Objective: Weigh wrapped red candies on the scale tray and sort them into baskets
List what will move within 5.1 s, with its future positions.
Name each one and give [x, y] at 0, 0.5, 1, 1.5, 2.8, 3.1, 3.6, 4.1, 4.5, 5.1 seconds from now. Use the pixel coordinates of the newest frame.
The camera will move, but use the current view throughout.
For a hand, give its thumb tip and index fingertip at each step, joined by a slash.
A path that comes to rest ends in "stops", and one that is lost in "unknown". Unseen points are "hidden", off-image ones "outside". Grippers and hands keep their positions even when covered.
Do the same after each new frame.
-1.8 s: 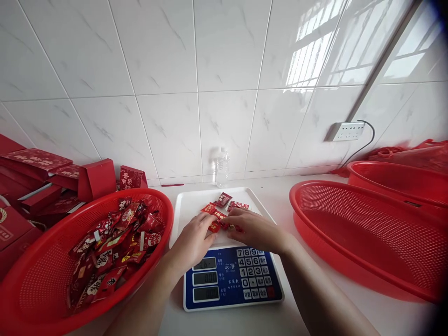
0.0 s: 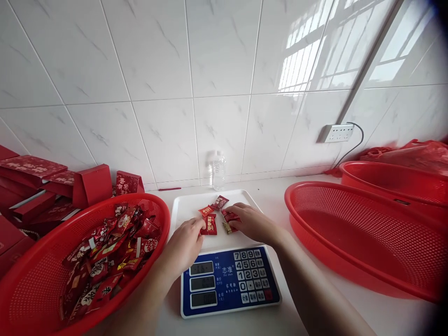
small red candy with gold lettering: [209, 225] [210, 225] [212, 226] [209, 226] [209, 233] [208, 235] [207, 235] [207, 235] [207, 230] [209, 213]
small orange-red candy: [206, 211] [206, 211] [206, 211] [206, 211] [206, 211] [206, 211] [206, 211] [209, 212] [276, 197] hidden
bunch of small red and gold candies: [230, 220] [230, 220] [233, 221] [231, 222] hidden [348, 242] stops
left hand: [200, 234]/[208, 235] [194, 222]/[201, 216] [213, 223]/[216, 215] [211, 235]/[213, 240] [210, 236]/[215, 232] [211, 238]/[214, 231] [208, 241]/[211, 235] [208, 240]/[211, 232] [206, 234]/[213, 228] [209, 219]/[215, 214]
right hand: [233, 221]/[223, 214] [225, 218]/[217, 207] [231, 209]/[230, 212] [229, 233]/[221, 217] unknown

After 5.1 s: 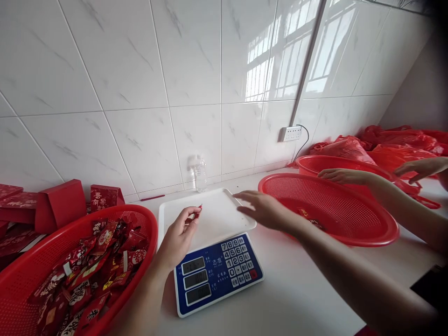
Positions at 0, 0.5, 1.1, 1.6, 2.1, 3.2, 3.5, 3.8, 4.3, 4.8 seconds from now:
small red candy with gold lettering: [195, 213] [198, 218] [239, 173] [275, 174] hidden hidden hidden hidden hidden hidden
left hand: [196, 218]/[201, 213] [190, 212]/[193, 207] [200, 212]/[201, 214] [215, 230]/[216, 226] [229, 240]/[229, 237] [113, 249]/[111, 237] [108, 247]/[107, 238] [88, 278]/[87, 245] [100, 278]/[99, 264] [83, 277]/[75, 269]
right hand: [238, 207]/[232, 197] [199, 207]/[208, 221] [246, 170]/[242, 188] [275, 169]/[268, 170] [287, 149]/[284, 150] [232, 223]/[220, 213] [230, 223]/[218, 213] [226, 225]/[214, 214] [227, 227]/[213, 216] [226, 227]/[210, 216]

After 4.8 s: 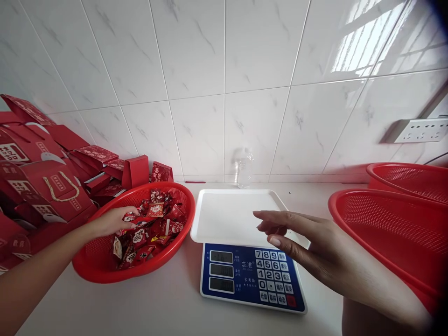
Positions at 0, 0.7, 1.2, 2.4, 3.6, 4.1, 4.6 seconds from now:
flat maroon packet with biscuit picture: hidden hidden hidden [130, 224] [234, 223] [232, 222] [266, 199]
left hand: [141, 225]/[138, 218] [130, 239]/[128, 230] [132, 238]/[135, 225] [137, 230]/[139, 226] [227, 210]/[230, 208] [226, 205]/[224, 201] [230, 199]/[229, 197]
right hand: [268, 234]/[250, 216] [269, 238]/[250, 218] [269, 240]/[249, 219] [266, 239]/[247, 219] [259, 218]/[248, 203] [241, 226]/[229, 221] [277, 194]/[266, 190]

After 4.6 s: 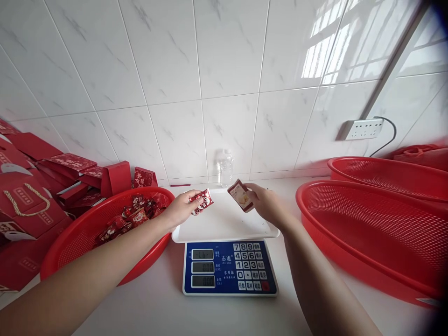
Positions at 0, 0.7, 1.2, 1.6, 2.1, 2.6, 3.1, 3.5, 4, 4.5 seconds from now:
flat maroon packet with biscuit picture: [241, 196] [232, 202] [237, 207] [232, 209] stops
red candy packet with white pattern: [202, 201] [220, 205] [220, 210] stops
large red snack packet with cartoon print: hidden hidden hidden hidden hidden hidden hidden [121, 229] [191, 205] [238, 203]
dark maroon candy with white lettering: hidden hidden hidden hidden hidden hidden hidden [110, 219] [167, 200] [205, 206]
left hand: [207, 199]/[208, 197] [201, 195]/[200, 193] [127, 252]/[131, 230] [130, 235]/[117, 240] unknown
right hand: [250, 191]/[242, 188] [227, 203]/[220, 198] [230, 203]/[227, 194] [227, 206]/[224, 197] [226, 208]/[222, 199] [226, 209]/[222, 202] [228, 211]/[222, 203] [229, 211]/[222, 203] [210, 217]/[205, 198] [244, 197]/[254, 205]

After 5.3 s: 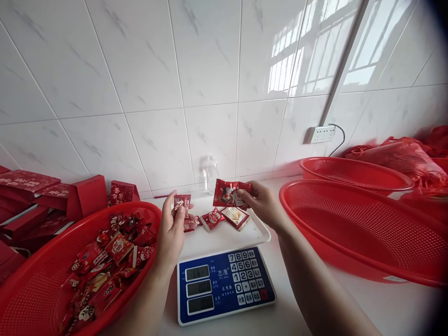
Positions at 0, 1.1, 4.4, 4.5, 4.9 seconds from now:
large red snack packet with cartoon print: [232, 193] [156, 202] hidden hidden [117, 255]
dark maroon candy with white lettering: [181, 203] [169, 217] hidden hidden hidden
white and red candy packet: hidden [172, 204] hidden hidden [123, 294]
left hand: [186, 202]/[183, 195] [166, 202]/[164, 197] unknown
right hand: [237, 190]/[245, 197] [236, 217]/[226, 211] [213, 208]/[211, 204] [213, 212]/[206, 209] [218, 234]/[210, 230]

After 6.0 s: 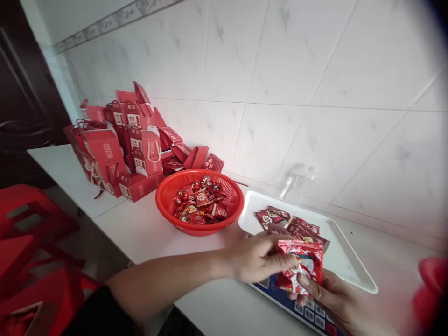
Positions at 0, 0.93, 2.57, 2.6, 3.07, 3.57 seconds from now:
large red snack packet with cartoon print: [300, 264] [346, 309] hidden hidden [358, 264] [408, 231]
left hand: [301, 257]/[306, 258] [205, 203]/[207, 198] [193, 204]/[193, 201] [192, 204]/[193, 201] [193, 193]/[192, 191] [219, 189]/[216, 185]
right hand: [293, 274]/[291, 286] [343, 313]/[326, 324] unknown

